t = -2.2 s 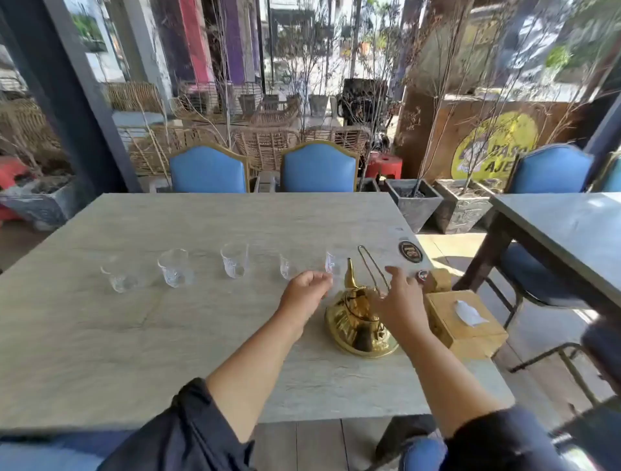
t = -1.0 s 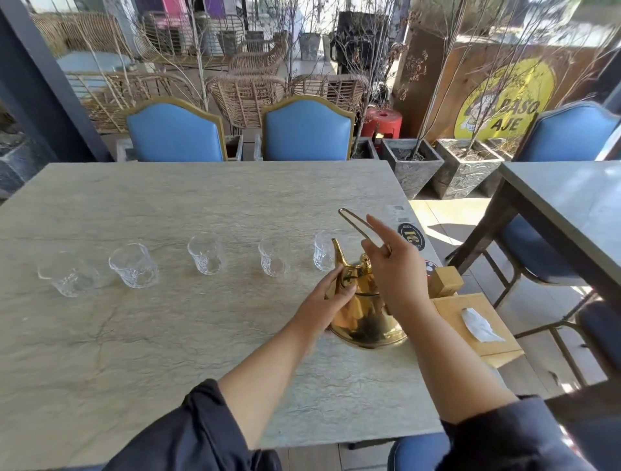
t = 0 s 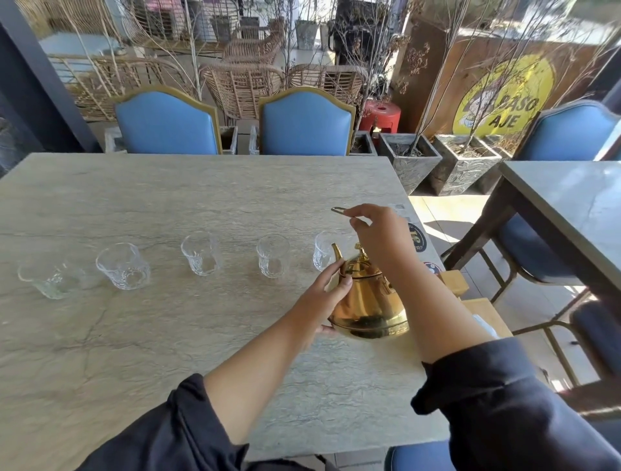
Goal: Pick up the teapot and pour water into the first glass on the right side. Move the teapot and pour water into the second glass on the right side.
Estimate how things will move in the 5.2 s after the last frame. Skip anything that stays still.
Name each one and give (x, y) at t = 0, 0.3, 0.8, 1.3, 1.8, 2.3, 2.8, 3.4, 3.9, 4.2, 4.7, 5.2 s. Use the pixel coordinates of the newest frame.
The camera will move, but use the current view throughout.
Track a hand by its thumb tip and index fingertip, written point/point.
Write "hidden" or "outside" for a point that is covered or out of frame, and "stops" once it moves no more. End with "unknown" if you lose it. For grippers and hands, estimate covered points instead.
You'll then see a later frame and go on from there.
gold metal teapot: (369, 300) (369, 301) (368, 300) (370, 303) (375, 312) (335, 306) (298, 303) (301, 302) (301, 306) (304, 305) (307, 305) (313, 312)
left hand: (354, 274)/(347, 257) (356, 277)/(350, 259) (355, 276)/(349, 259) (357, 278)/(352, 262) (362, 289)/(357, 266) (325, 287)/(314, 264) (288, 286)/(284, 267) (289, 286)/(285, 269) (286, 287)/(284, 271) (288, 285)/(285, 270) (291, 286)/(288, 271) (300, 294)/(292, 271)
right hand: (356, 214)/(347, 208) (357, 214)/(347, 209) (354, 215)/(344, 210) (356, 218)/(345, 214) (372, 234)/(363, 228) (327, 225)/(319, 222) (281, 220)/(274, 218) (277, 220)/(270, 221) (274, 220)/(268, 221) (276, 219)/(270, 220) (280, 220)/(273, 219) (298, 231)/(292, 229)

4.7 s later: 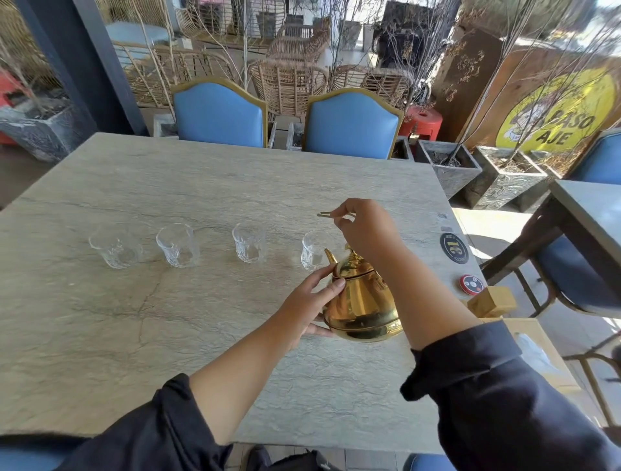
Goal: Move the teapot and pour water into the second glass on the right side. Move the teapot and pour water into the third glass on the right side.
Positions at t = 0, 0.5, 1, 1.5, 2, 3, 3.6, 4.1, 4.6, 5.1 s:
gold metal teapot: (362, 301) (366, 308) (346, 307) (283, 279) (280, 280) (288, 280) (287, 280) (283, 283) (266, 290) (214, 278)
left hand: (345, 281)/(341, 267) (353, 290)/(344, 267) (332, 292)/(319, 268) (265, 266)/(261, 250) (262, 264)/(260, 251) (268, 263)/(267, 249) (266, 265)/(265, 252) (266, 269)/(264, 252) (250, 277)/(248, 254) (193, 267)/(189, 250)
right hand: (341, 216)/(333, 214) (358, 229)/(352, 226) (333, 232)/(326, 228) (260, 201)/(253, 198) (252, 199)/(248, 201) (257, 198)/(251, 201) (254, 199)/(247, 204) (259, 203)/(254, 203) (252, 215)/(245, 212) (186, 206)/(172, 200)

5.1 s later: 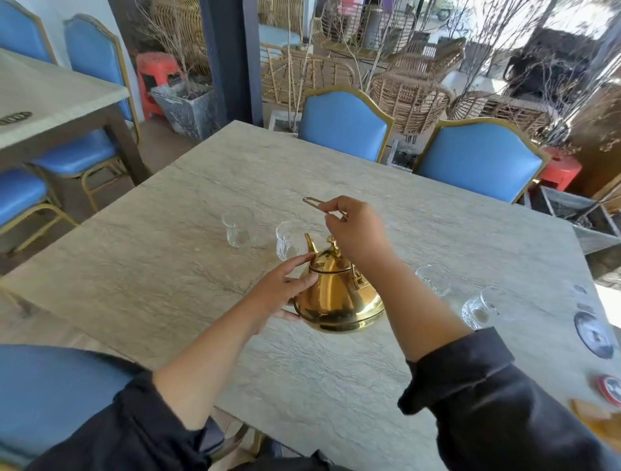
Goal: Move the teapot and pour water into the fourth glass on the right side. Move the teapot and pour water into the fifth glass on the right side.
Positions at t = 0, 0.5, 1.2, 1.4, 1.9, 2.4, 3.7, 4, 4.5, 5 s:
gold metal teapot: (338, 292) (326, 283) (330, 287) (331, 287) (333, 286) (333, 284) (272, 302) (242, 285) (236, 265) (236, 261)
left hand: (320, 274)/(318, 256) (306, 265)/(305, 251) (308, 269)/(308, 254) (308, 268)/(308, 253) (309, 267)/(309, 252) (309, 266)/(308, 251) (254, 282)/(255, 259) (227, 263)/(236, 244) (218, 245)/(228, 232) (216, 240)/(226, 229)
right hand: (334, 215)/(321, 206) (313, 200)/(300, 200) (312, 204)/(299, 204) (313, 204)/(299, 203) (312, 201)/(299, 200) (313, 198)/(300, 197) (268, 220)/(259, 214) (242, 201)/(236, 197) (226, 180)/(220, 181) (226, 177)/(218, 180)

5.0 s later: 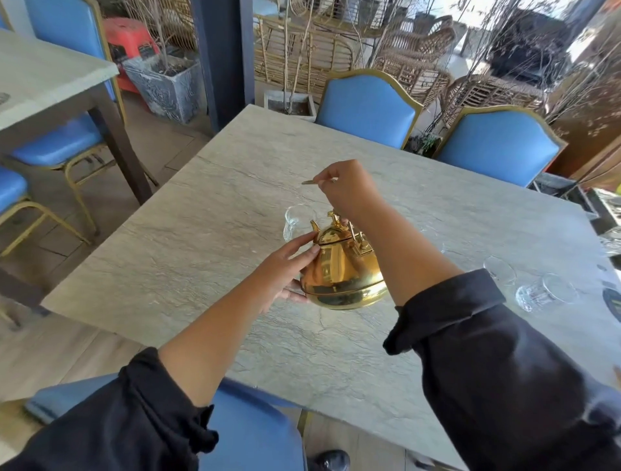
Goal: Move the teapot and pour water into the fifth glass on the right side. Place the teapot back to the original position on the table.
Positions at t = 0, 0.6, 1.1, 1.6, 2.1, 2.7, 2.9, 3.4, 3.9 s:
gold metal teapot: (343, 268) (347, 269) (348, 268) (347, 268) (340, 291) (475, 347) (561, 382) outside outside
left hand: (320, 247)/(320, 234) (323, 248)/(325, 236) (324, 248)/(324, 235) (324, 248)/(324, 235) (323, 274)/(321, 248) (460, 328)/(446, 287) (538, 359)/(513, 314) outside/(595, 366) (613, 411)/(594, 364)
right hand: (330, 180)/(315, 182) (330, 180)/(316, 184) (332, 179)/(317, 183) (331, 177)/(317, 180) (347, 217)/(337, 211) (513, 286)/(521, 300) (614, 324)/outside outside outside

